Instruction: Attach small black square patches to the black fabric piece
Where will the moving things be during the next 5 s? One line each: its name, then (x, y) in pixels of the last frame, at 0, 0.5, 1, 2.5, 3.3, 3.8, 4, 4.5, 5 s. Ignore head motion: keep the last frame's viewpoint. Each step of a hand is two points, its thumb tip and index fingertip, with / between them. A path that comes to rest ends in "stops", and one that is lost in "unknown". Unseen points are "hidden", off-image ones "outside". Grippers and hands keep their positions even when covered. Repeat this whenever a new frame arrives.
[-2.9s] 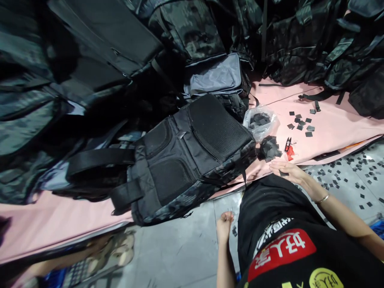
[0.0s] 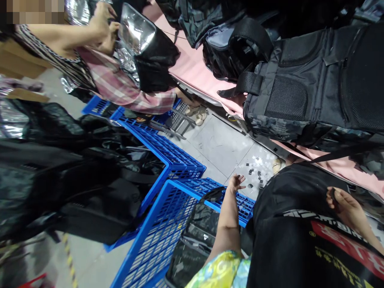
small black square patch: (333, 197) (333, 193) (333, 196) (332, 184) (336, 184) (337, 189) (337, 188) (340, 187) (334, 187)
right hand: (335, 194)/(330, 190) (335, 198)/(333, 183) (340, 194)/(330, 189) (331, 185)/(332, 197) (341, 189)/(337, 177) (338, 190)/(330, 176) (340, 189)/(328, 178) (343, 189)/(326, 186) (339, 191)/(326, 182)

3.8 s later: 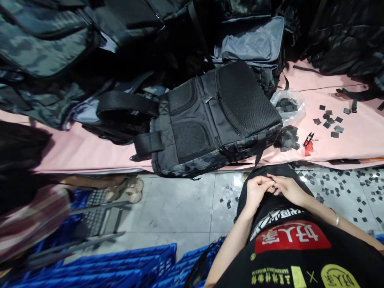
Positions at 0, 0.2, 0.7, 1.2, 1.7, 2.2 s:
left hand: (274, 182)/(273, 183) (275, 181)/(273, 182) (275, 183)/(275, 183) (274, 182)/(274, 185) (279, 190)/(275, 184) (272, 181)/(268, 185)
right hand: (274, 184)/(265, 176) (274, 182)/(266, 177) (274, 182)/(268, 185) (273, 185)/(267, 181) (274, 182)/(278, 189) (273, 174)/(277, 190)

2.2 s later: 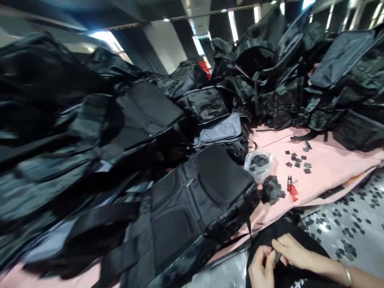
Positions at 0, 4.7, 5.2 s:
left hand: (273, 250)/(272, 258) (281, 161)/(280, 153) (286, 185)/(284, 181)

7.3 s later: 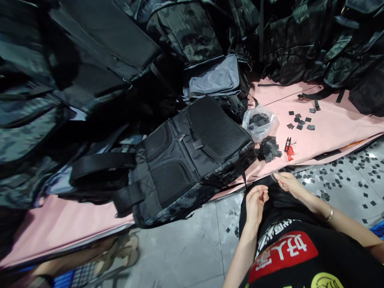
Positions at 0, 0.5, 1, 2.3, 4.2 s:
small black square patch: (274, 177) (272, 163) (273, 188) (282, 172) hidden
left hand: (263, 191)/(266, 189) (260, 189)/(262, 191) (263, 183)/(263, 187) (268, 155)/(268, 159) (254, 186)/(255, 187)
right hand: (274, 173)/(282, 183) (269, 162)/(270, 165) (272, 178)/(269, 192) (285, 169)/(286, 177) (269, 140)/(270, 141)

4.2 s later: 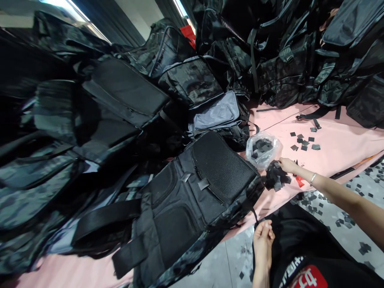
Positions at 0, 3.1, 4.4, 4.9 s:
right hand: (276, 164)/(278, 164) (273, 185)/(276, 173) (284, 201)/(277, 193) (285, 194)/(280, 194)

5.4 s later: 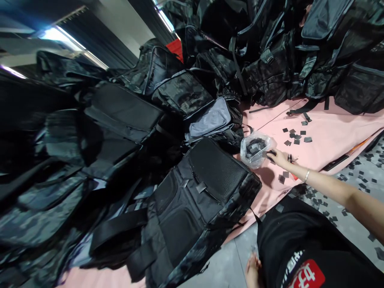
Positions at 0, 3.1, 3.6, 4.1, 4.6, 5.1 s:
small black square patch: (308, 139) (308, 139) (306, 140) (293, 164) (277, 216) (275, 224)
right hand: (267, 153)/(266, 154) (270, 195)/(265, 197) (311, 140)/(308, 140) (296, 164)/(297, 166) (279, 215)/(278, 212) (278, 223)/(280, 221)

